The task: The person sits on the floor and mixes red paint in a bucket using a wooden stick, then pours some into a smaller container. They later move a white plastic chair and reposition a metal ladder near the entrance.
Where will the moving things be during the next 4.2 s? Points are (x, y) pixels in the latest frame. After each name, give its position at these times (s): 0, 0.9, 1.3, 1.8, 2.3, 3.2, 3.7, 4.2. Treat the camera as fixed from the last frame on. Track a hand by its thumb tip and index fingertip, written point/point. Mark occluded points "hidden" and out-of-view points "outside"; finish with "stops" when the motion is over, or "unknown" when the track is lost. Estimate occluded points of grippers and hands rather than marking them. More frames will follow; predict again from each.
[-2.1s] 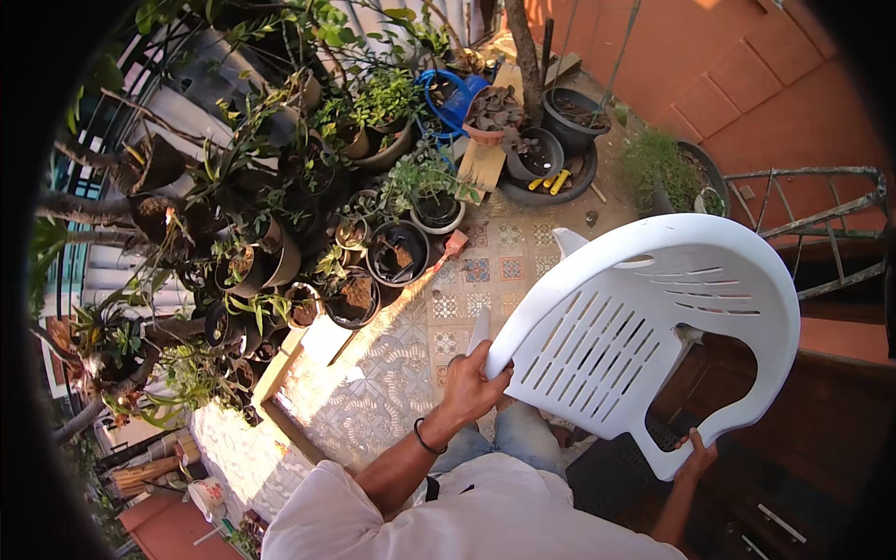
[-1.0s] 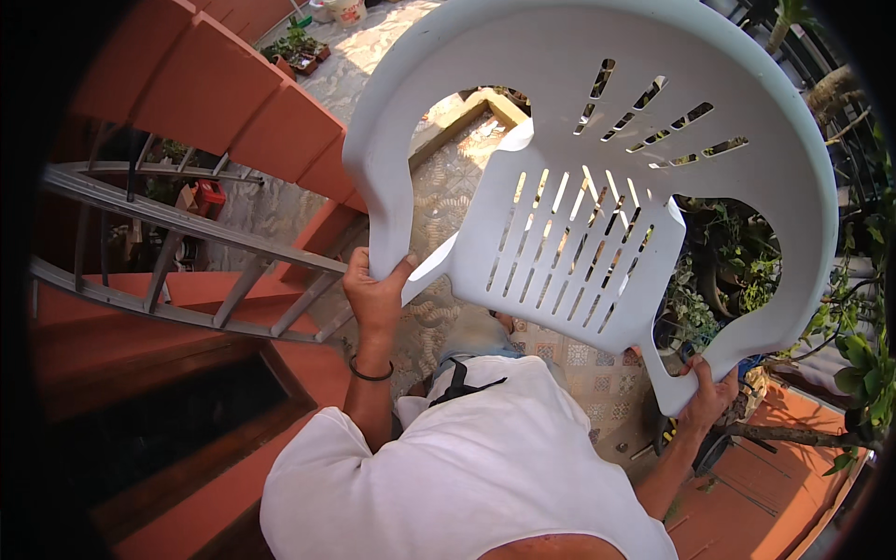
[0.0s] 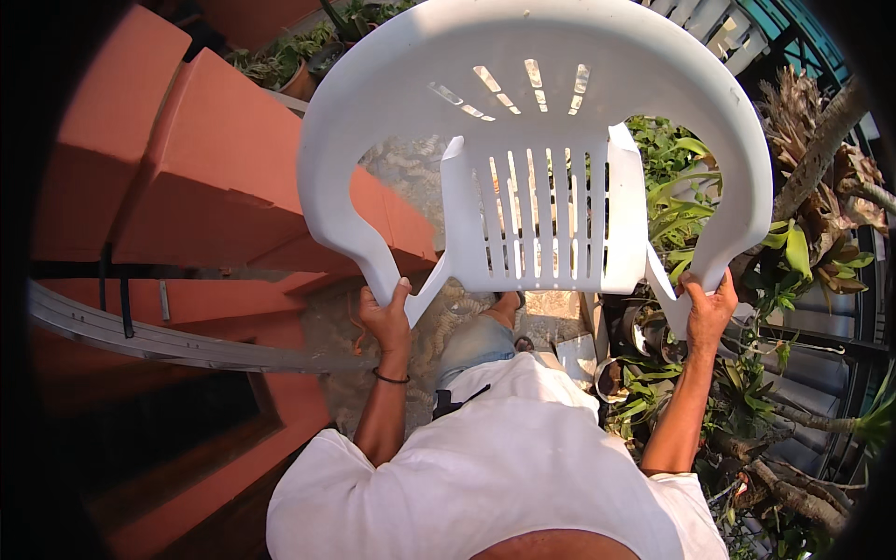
white plastic chair: (536, 157) outside outside outside outside outside outside hidden
left hand: (403, 280)/(391, 283) (384, 97)/(376, 100) (422, 39)/(413, 41) (442, 35)/(434, 38) (456, 44)/(452, 48) (466, 53)/(466, 56) (485, 173)/(485, 165) (443, 209)/(430, 205)
right hand: (688, 280)/(697, 259) (595, 41)/(599, 37) (580, 29)/(581, 27) (572, 8)/(576, 8) outside (467, 16)/(465, 18) (436, 78)/(435, 81) (381, 139)/(378, 144)

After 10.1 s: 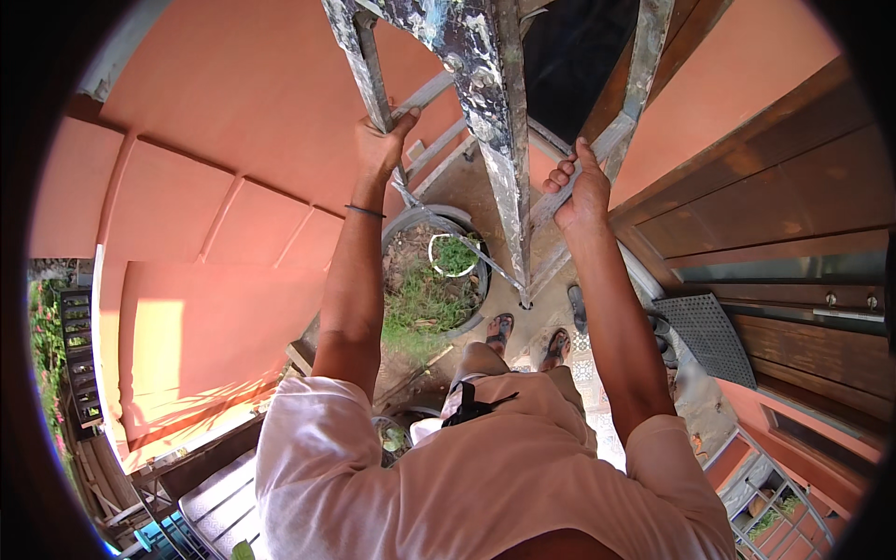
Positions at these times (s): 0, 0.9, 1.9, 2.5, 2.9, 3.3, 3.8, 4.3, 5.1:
paint-splattered metal stepladder: (483, 126) (509, 126) stops
left hand: (413, 110)/(407, 121) (580, 216)/(567, 207) (631, 413)/(626, 405) (626, 436)/(622, 431) (630, 397)/(627, 393) (542, 261)/(539, 256) (644, 433)/(640, 429) (674, 437)/(674, 435) (614, 534)/(612, 531)
right hand: (581, 136)/(575, 157) (626, 357)/(628, 358) outside outside (652, 491)/(660, 489) (556, 497)/(559, 492) (614, 514)/(608, 514) (575, 529)/(574, 524) (614, 427)/(617, 418)

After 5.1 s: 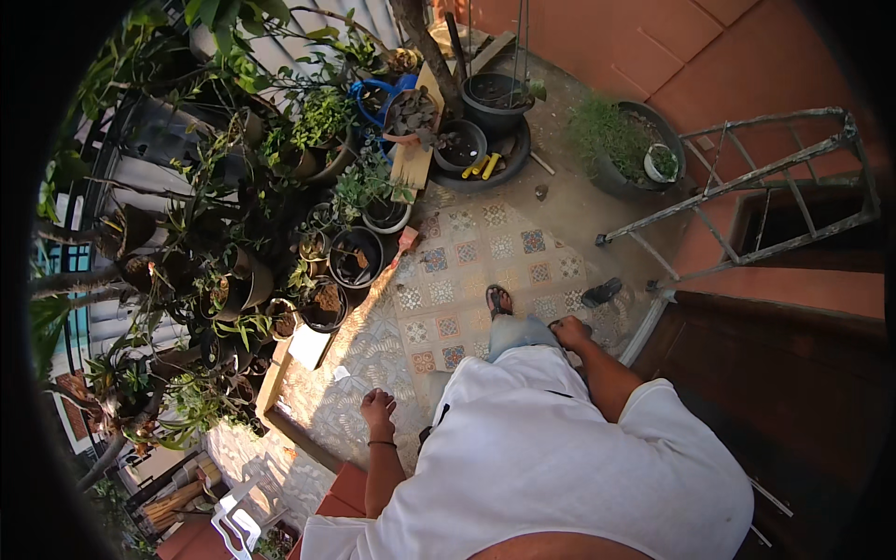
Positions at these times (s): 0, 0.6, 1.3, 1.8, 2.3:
left hand: (379, 391)/(379, 388) (497, 216)/(490, 216) (590, 153)/(570, 158) (612, 116)/(599, 110) (611, 120)/(601, 119)
right hand: (552, 328)/(558, 331) (608, 273)/(605, 276) (645, 205)/(640, 211) (644, 198)/(637, 205) (640, 213)/(643, 214)

